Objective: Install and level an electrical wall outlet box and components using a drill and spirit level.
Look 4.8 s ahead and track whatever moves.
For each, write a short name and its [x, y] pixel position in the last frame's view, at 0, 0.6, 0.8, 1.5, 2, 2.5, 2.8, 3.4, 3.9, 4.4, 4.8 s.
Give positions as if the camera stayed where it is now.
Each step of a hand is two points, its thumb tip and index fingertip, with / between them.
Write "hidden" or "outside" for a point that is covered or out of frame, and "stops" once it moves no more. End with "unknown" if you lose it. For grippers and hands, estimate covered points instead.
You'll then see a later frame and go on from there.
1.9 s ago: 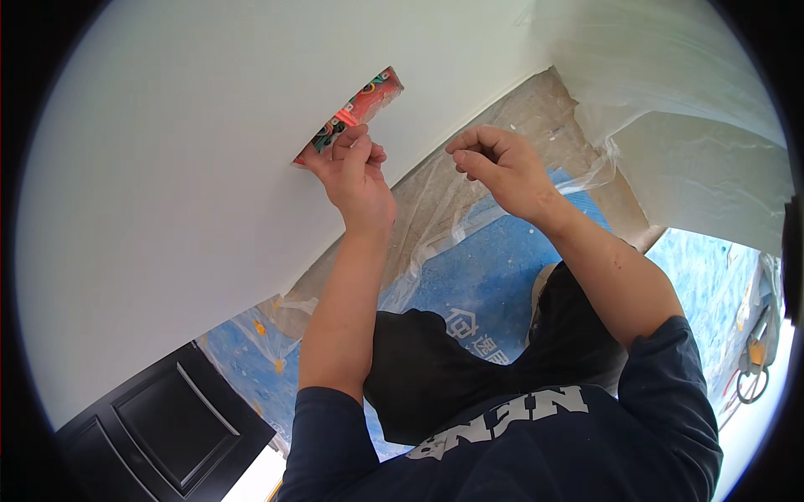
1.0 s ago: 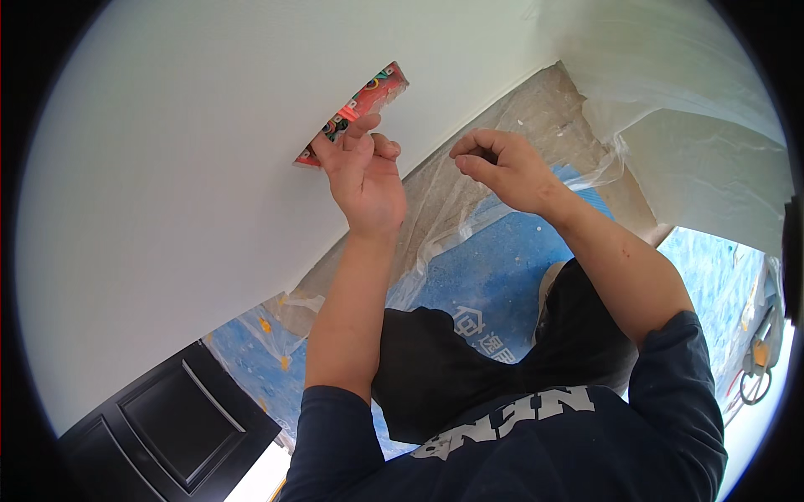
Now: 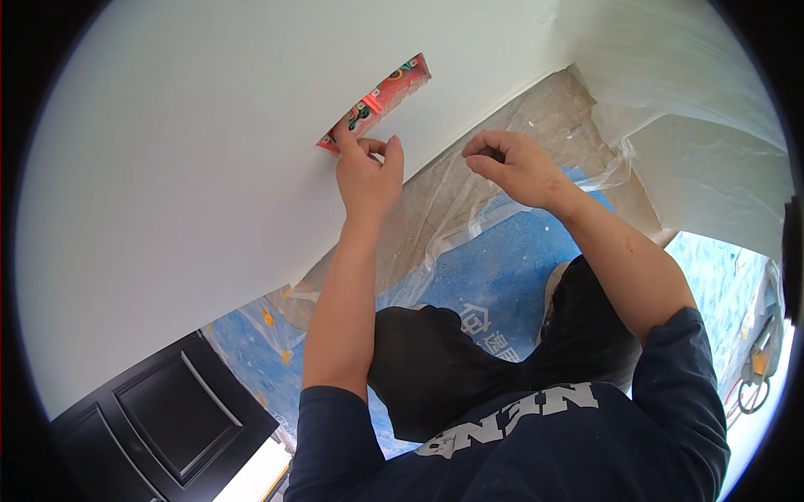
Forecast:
red, blue and yellow wire bundle with black taped end: hidden [356, 116] [357, 118] [350, 115] [360, 132] [356, 130] [358, 134] [369, 136] [374, 147] [367, 156] [371, 170]
left hand: [394, 142]/[350, 120] [377, 141]/[353, 124] [393, 149]/[368, 130] [379, 127]/[353, 123] [372, 145]/[360, 135] [366, 167]/[343, 152] [358, 167]/[351, 154] [357, 152]/[389, 145] [355, 152]/[383, 146] [354, 142]/[383, 131] [356, 147]/[374, 132]
right hand: [481, 163]/[476, 165] [470, 172]/[466, 172] [460, 168]/[455, 169] [460, 178]/[452, 179] [446, 157]/[439, 149] [358, 135]/[345, 133] [363, 144]/[364, 129] [377, 148]/[376, 145] [390, 166]/[395, 159] [400, 184]/[399, 179] [426, 169]/[419, 191]

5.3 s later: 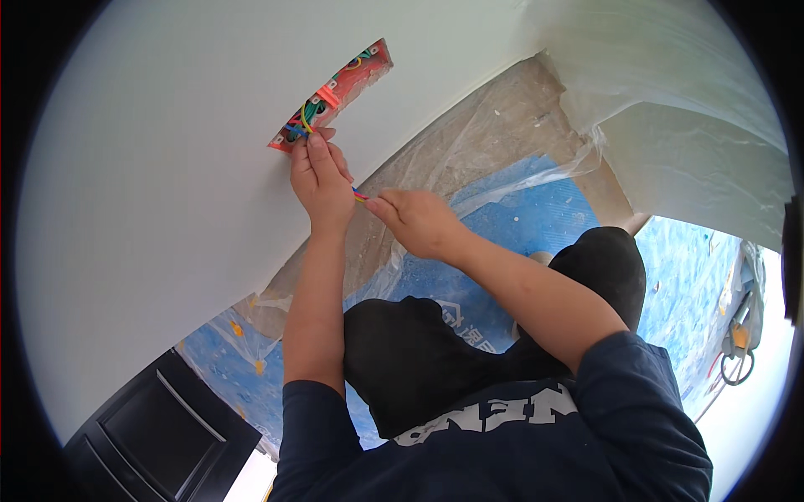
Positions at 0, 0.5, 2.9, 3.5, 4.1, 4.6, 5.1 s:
red, blue and yellow wire bundle with black taped end: [354, 63] [354, 63] [354, 74] [358, 78] [350, 83] [353, 102] [364, 103]
green wire bundle: [366, 55] [366, 55] [374, 73] [387, 98] [397, 121] [388, 101] [371, 77]
left hand: [314, 140]/[332, 134] [300, 153]/[335, 168] [300, 165]/[328, 189] [305, 162]/[331, 185] stops
right hand: [371, 203]/[387, 222] [370, 115]/[372, 78] [363, 86]/[373, 51] [348, 86]/[363, 71] [360, 91]/[358, 92] [374, 112]/[371, 94] [393, 121]/[389, 110]

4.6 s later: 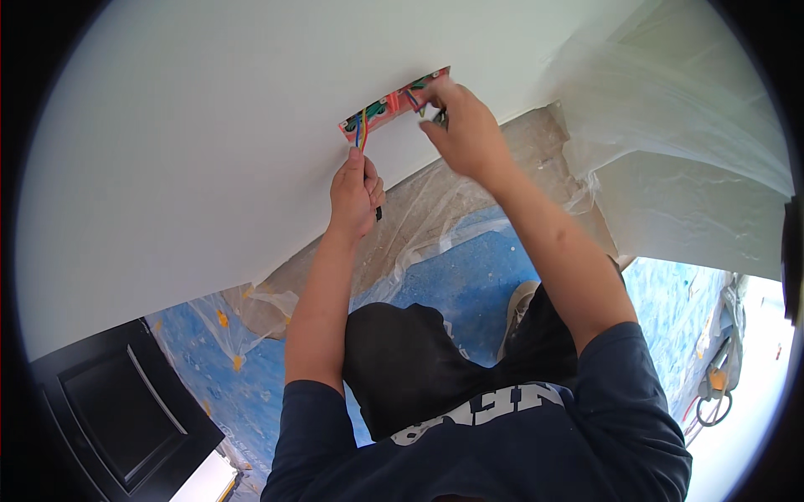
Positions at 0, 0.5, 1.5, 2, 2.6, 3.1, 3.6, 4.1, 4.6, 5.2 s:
red, blue and yellow wire bundle with black taped end: [418, 107] [430, 108] [439, 125] [398, 164] [425, 157] stops
green wire bundle: [438, 115] [431, 92] [443, 106] [443, 106] [440, 89] [438, 101] hidden hidden hidden hidden
right hand: [426, 121]/[425, 106] [442, 131]/[439, 122] [469, 150]/[447, 172] [425, 178]/[428, 186] [419, 108]/[431, 101] [431, 117]/[438, 102] [420, 98]/[422, 79] [432, 107]/[436, 85] [438, 121]/[428, 79] [438, 114]/[428, 86]

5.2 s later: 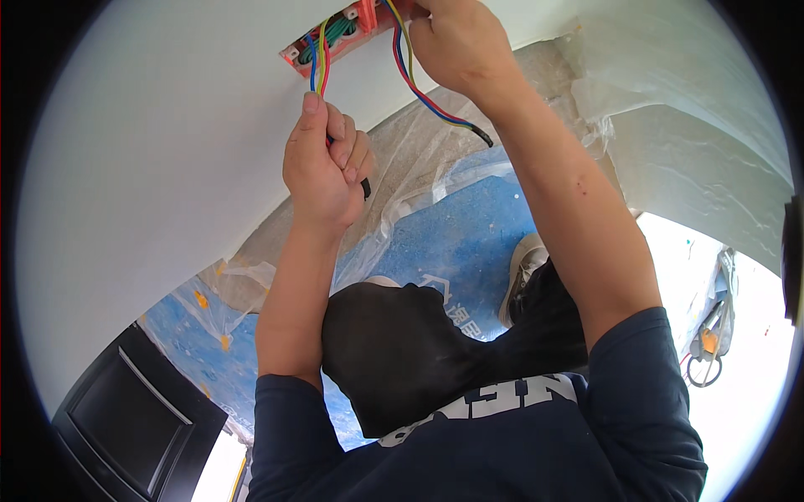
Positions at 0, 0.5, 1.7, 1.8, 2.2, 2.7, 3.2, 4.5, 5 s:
red, blue and yellow wire bundle with black taped end: [319, 95] [316, 88] [330, 90] [327, 89] [318, 90] [327, 95] [323, 108] [342, 123] [374, 129]
right hand: [432, 35]/[415, 2] [437, 39]/outside [409, 33]/outside [407, 32]/outside [418, 36]/outside [401, 31]/outside [414, 23]/outside [385, 45]/[390, 15] [318, 53]/[324, 51]

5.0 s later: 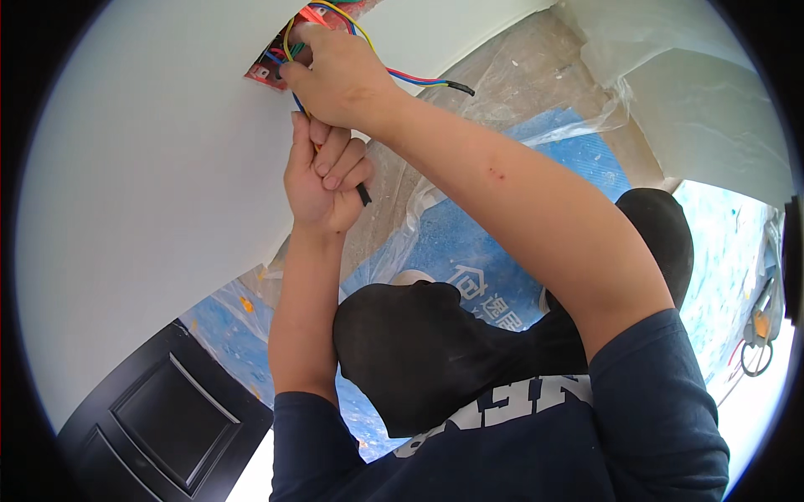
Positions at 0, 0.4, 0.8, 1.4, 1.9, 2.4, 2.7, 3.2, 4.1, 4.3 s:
left hand: [295, 113]/[307, 140] [307, 111]/[331, 135] [294, 121]/[327, 134] [326, 133]/[356, 137] [338, 149]/[368, 150] [353, 236]/[364, 236] [400, 405]/[395, 392] [488, 486]/[483, 454] [719, 433]/[720, 413] [722, 410]/[721, 397]
right hand: [288, 68]/[298, 64] [290, 64]/[298, 66] [287, 68]/[279, 85] [294, 88]/[298, 97] [455, 96]/[452, 96] [676, 225]/[675, 200] [659, 472]/[640, 458] outside outside/[678, 497] [696, 501]/[694, 493]

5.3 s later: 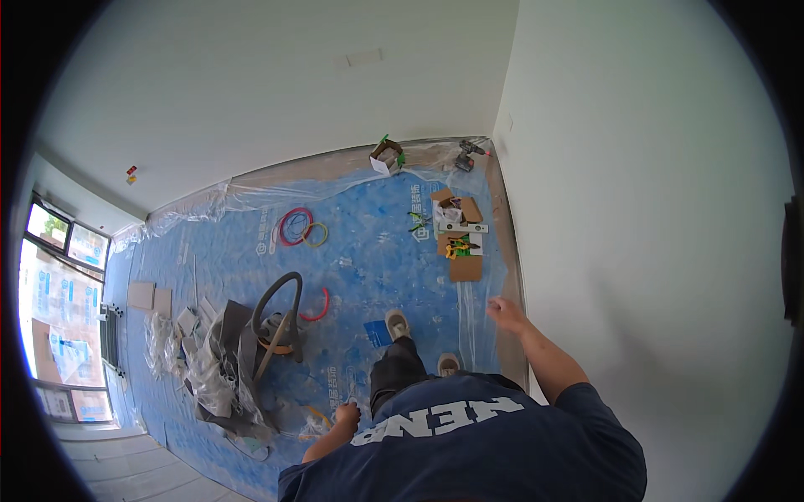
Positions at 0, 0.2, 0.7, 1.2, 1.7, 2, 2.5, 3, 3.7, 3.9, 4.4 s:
green-handled pliers: [418, 222] [418, 222] [418, 222] [418, 222] [418, 233] [416, 233] [384, 191] [378, 159] [365, 173] [373, 175] [365, 176]
green and white cardboard box of parts: [387, 157] [387, 157] [387, 157] [387, 157] [387, 157] [387, 157] [387, 157] [387, 157] [375, 170] [378, 168] [370, 164]
left hand: [366, 384]/[367, 387] [350, 347]/[350, 352] [380, 202]/[377, 205] [408, 223]/[408, 222] [412, 236]/[413, 235] [410, 236]/[410, 235] [385, 199]/[386, 200] [380, 166]/[380, 170] [368, 180]/[364, 185] [377, 177]/[374, 183] [364, 178]/[364, 178]
right hand: [491, 311]/[493, 305] [475, 272]/[475, 271] [478, 201]/[481, 205] [472, 161]/[480, 152] [473, 157]/[479, 152] [474, 158]/[480, 153] [478, 161]/[482, 155] [478, 162]/[482, 156] [475, 161]/[479, 155] [476, 160]/[481, 155] [462, 155]/[469, 151]

